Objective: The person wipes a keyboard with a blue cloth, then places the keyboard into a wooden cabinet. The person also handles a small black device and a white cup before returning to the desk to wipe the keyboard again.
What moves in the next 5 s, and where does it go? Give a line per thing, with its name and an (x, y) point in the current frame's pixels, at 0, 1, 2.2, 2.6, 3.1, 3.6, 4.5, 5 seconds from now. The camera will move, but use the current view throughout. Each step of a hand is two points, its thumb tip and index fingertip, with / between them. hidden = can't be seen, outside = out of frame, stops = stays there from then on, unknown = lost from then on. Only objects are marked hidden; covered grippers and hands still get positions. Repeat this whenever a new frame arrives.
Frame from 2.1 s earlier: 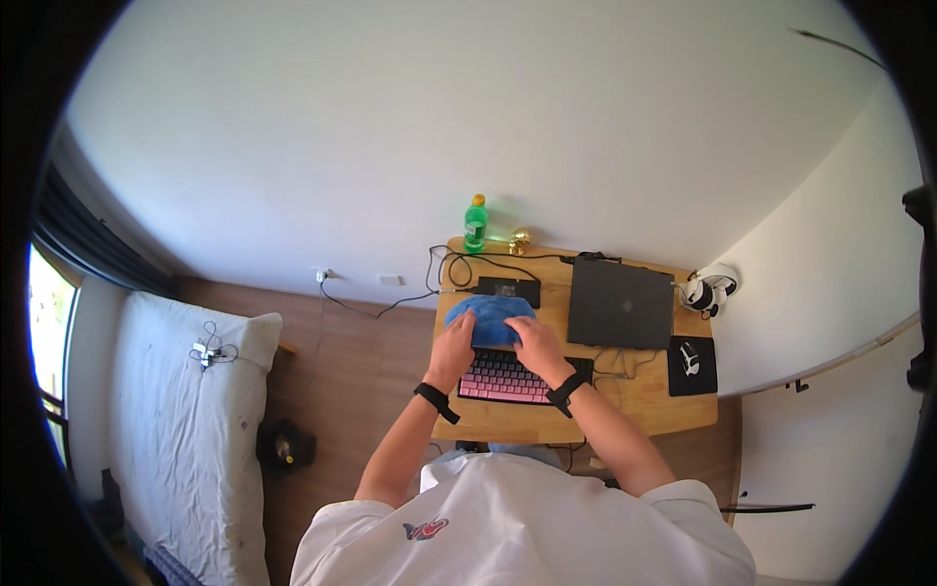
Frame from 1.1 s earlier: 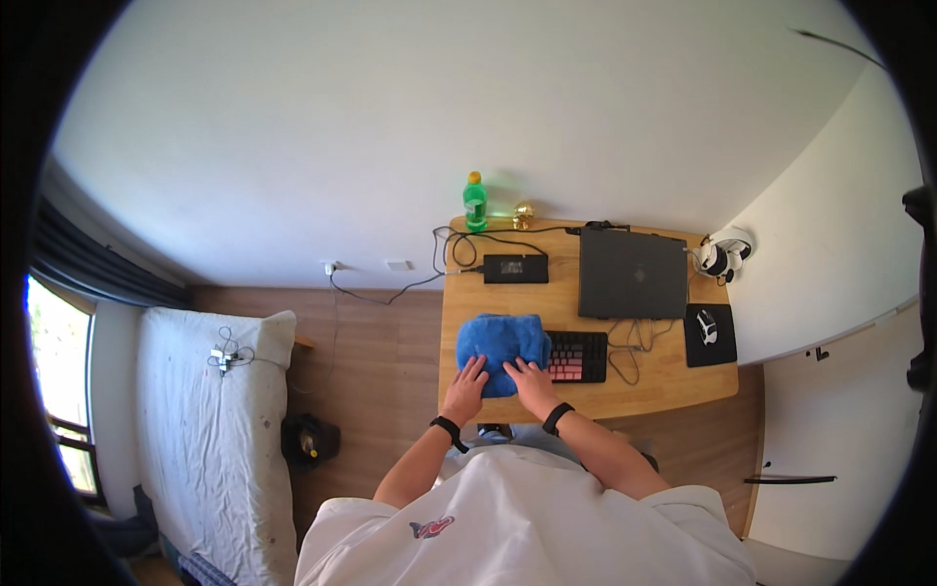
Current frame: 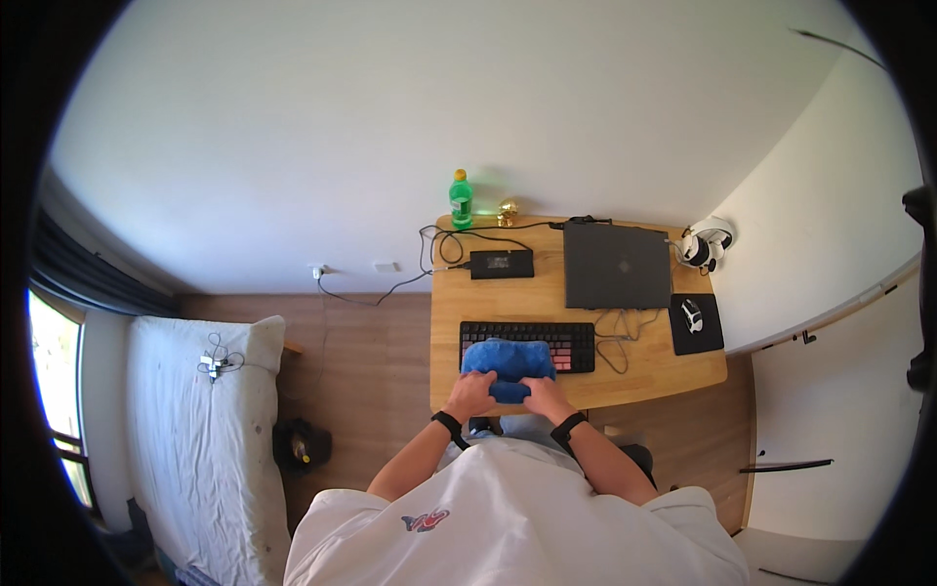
blue cloth: (507, 366) (528, 291) (529, 351) (531, 361) (537, 377) (554, 357) (553, 334) (553, 345)
left hand: (486, 395)/(491, 382) (512, 325)/(517, 306) (501, 390)/(513, 377) (502, 396)/(515, 383) (511, 410)/(520, 398) (539, 377)/(547, 366) (528, 372)/(538, 362) (527, 382)/(539, 371)
right hand: (527, 396)/(520, 384) (556, 319)/(549, 300) (545, 390)/(536, 373) (546, 400)/(536, 383) (552, 416)/(543, 401) (582, 384)/(575, 368) (572, 373)/(562, 353) (569, 380)/(561, 364)

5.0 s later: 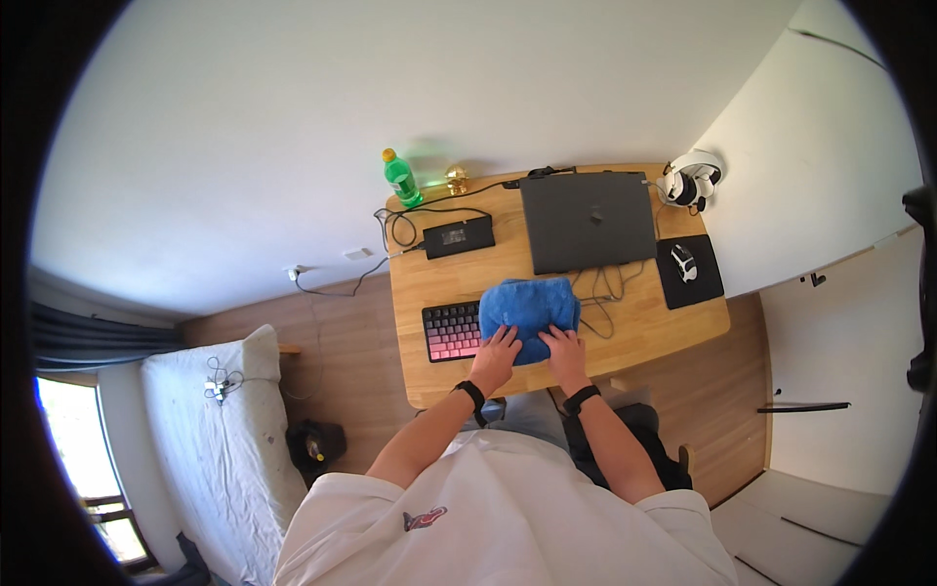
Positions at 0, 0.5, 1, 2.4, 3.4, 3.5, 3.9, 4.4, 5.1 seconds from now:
blue cloth: (529, 315) (531, 331) (533, 352) (530, 322) (525, 366) (524, 367) (563, 349) (643, 298) (665, 271)
left hand: (506, 359)/(516, 346) (508, 372)/(518, 359) (509, 393)/(521, 378) (505, 357)/(512, 349) (499, 402)/(507, 387) (500, 401)/(507, 384) (531, 364)/(531, 337) (616, 315)/(623, 283) (653, 288)/(666, 280)
right hand: (553, 351)/(541, 334) (555, 369)/(542, 351) (556, 388)/(545, 371) (555, 362)/(545, 347) (553, 400)/(542, 387) (556, 398)/(545, 384) (599, 357)/(596, 340) (669, 308)/(670, 290) (676, 311)/(678, 295)

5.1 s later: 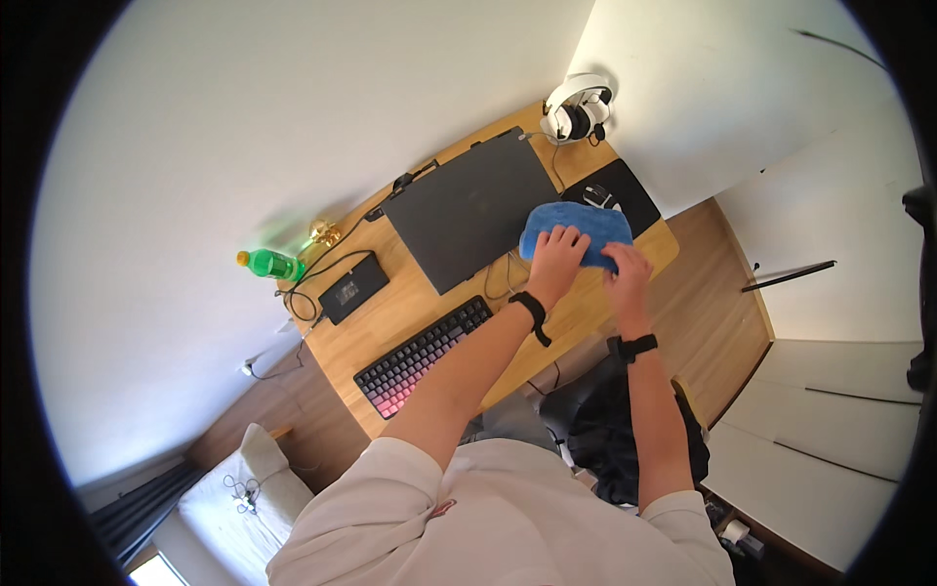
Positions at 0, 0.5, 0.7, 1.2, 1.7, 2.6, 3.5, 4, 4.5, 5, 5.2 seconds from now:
blue cloth: (580, 231) (559, 276) stops
black and pink keyboard: (420, 359) (420, 359) (420, 359) (420, 359) (420, 359) (436, 355) (437, 354) (431, 357) (421, 374) (462, 408) (508, 434)
left hand: (572, 257)/(584, 244) (523, 324)/(527, 305) (483, 335)/(481, 317) (381, 390)/(374, 381) (368, 403)/(356, 395) (385, 394)/(362, 386) (382, 386)/(374, 381) (375, 386)/(371, 385) (359, 389)/(349, 382) (386, 388)/(379, 372) (440, 402)/(431, 380)
right hand: (607, 272)/(603, 255) (558, 326)/(555, 316) (501, 343)/(491, 328) outside (418, 454)/(357, 433) (494, 324)/(503, 291) (482, 316)/(491, 304) (476, 320)/(482, 303) (476, 345)/(484, 327) (538, 418)/(547, 402) (577, 459)/(587, 444)

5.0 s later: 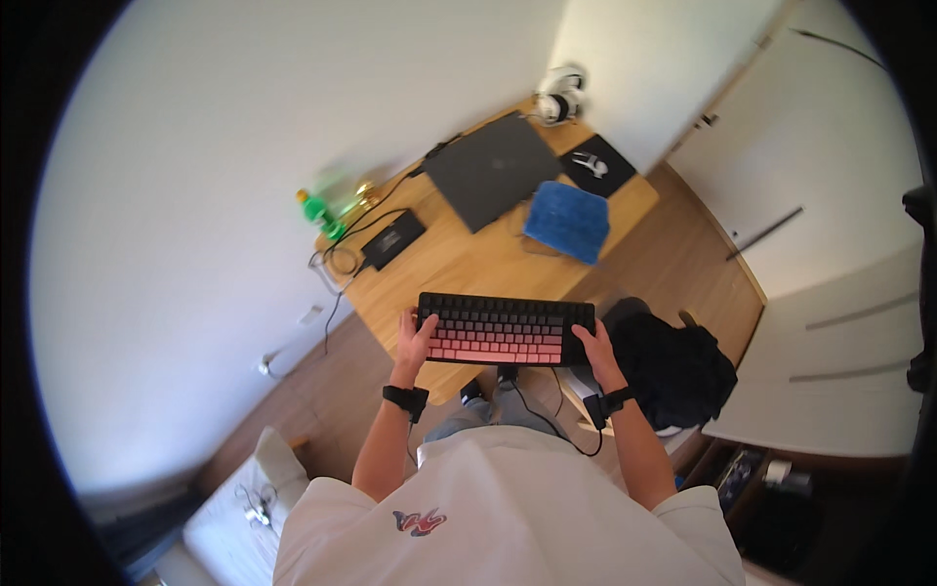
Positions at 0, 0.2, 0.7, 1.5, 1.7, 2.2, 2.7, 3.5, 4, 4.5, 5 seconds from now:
black and pink keyboard: (505, 330) (550, 348) (622, 425) (676, 502) (684, 510) (713, 501) (721, 489) (737, 484) (734, 491) (733, 503) (729, 509)
left hand: (433, 317)/(422, 310) (487, 319)/(474, 307) (596, 378)/(586, 362) (689, 461)/(685, 446) (702, 466)/(699, 454) (731, 460)/(726, 450) (742, 448)/(736, 439) (760, 452)/(758, 441) (758, 462)/(758, 452) (755, 479)/(758, 469) (749, 486)/(753, 479)
right hand: (575, 325)/(578, 317) (617, 362)/(621, 354) (666, 460)/(667, 452) (683, 543)/(681, 538) (687, 552)/(684, 548) (713, 541)/(709, 540) (719, 528)/(715, 527) (728, 520)/(724, 520) (721, 525)/(715, 527) (720, 535)/(707, 544) (716, 536)/(704, 548)

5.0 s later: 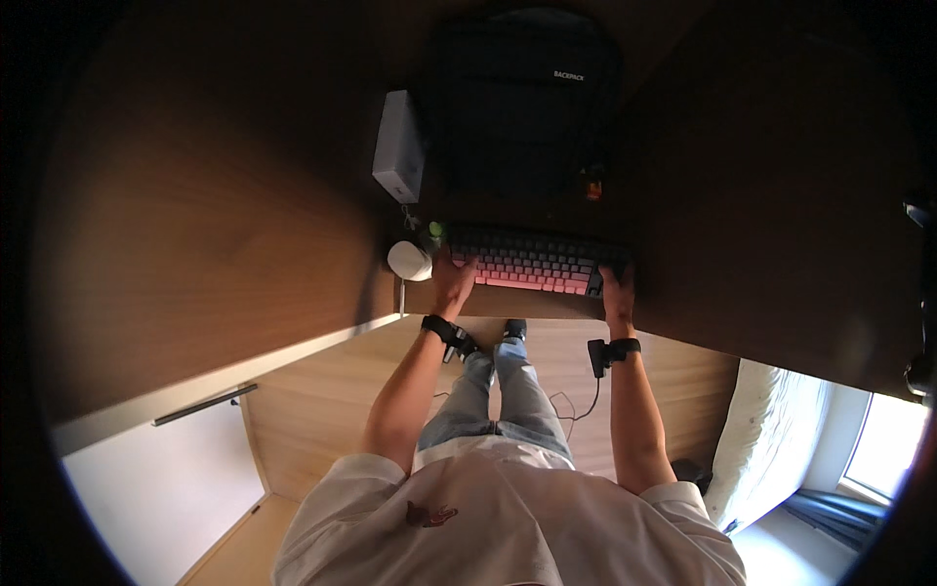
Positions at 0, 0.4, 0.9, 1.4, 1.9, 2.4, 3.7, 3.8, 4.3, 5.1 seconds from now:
black and pink keyboard: (536, 261) (539, 257) (540, 243) (539, 235) (532, 227) (533, 219) (535, 221) (535, 221) (533, 213) (530, 206)
small green spray bottle: (436, 233) (436, 233) (436, 233) (436, 233) (436, 233) (436, 233) (436, 233) (436, 233) (436, 233) (414, 243)
left hand: (476, 256)/(453, 237) (483, 246)/(459, 228) (482, 237)/(460, 214) (477, 235)/(453, 212) (473, 224)/(452, 202) (472, 216)/(452, 199) (455, 270)/(442, 246) (447, 269)/(435, 246) (448, 268)/(436, 243) (408, 274)/(391, 259)
right hand: (601, 266)/(624, 253) (605, 264)/(632, 249) (603, 251)/(635, 240) (600, 242)/(630, 236) (598, 231)/(627, 225) (598, 227)/(625, 213) (555, 246)/(561, 239) (546, 235)/(546, 230) (545, 221)/(537, 218) (435, 256)/(431, 230)

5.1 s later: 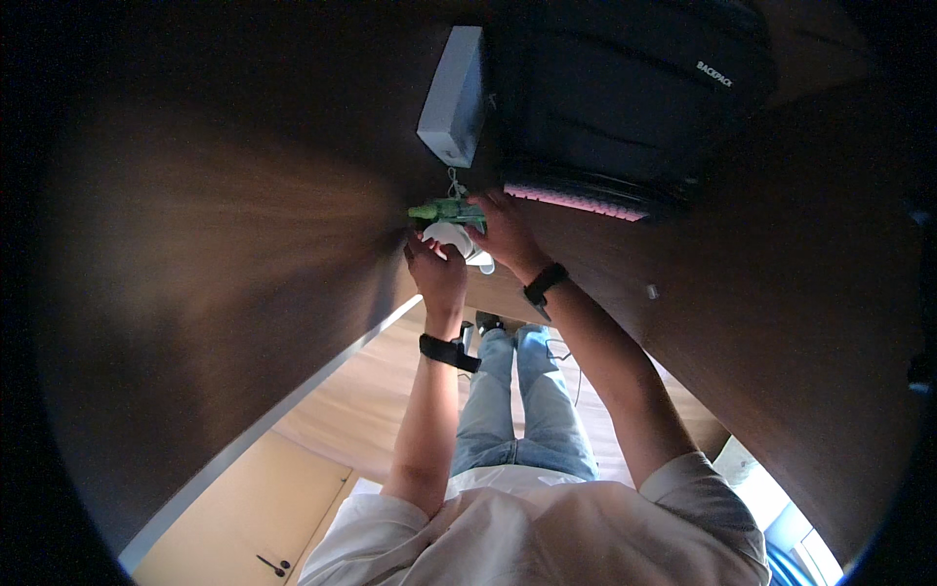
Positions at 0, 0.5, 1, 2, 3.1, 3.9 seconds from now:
small green spray bottle: (451, 212) (452, 202) (454, 185) stops
slim clear plastic case: (486, 265) (486, 265) (486, 265) (475, 235) (475, 264) (429, 263)
left hand: (439, 244)/(424, 224) (450, 213)/(447, 201) (453, 193)/(448, 175) (451, 271)/(439, 242) (472, 280)/(469, 265) (436, 292)/(435, 282)
right hand: (471, 227)/(471, 198) (464, 213)/(456, 182) (450, 194)/(453, 166) (491, 264)/(497, 248) (478, 294)/(491, 277) (484, 330)/(491, 318)

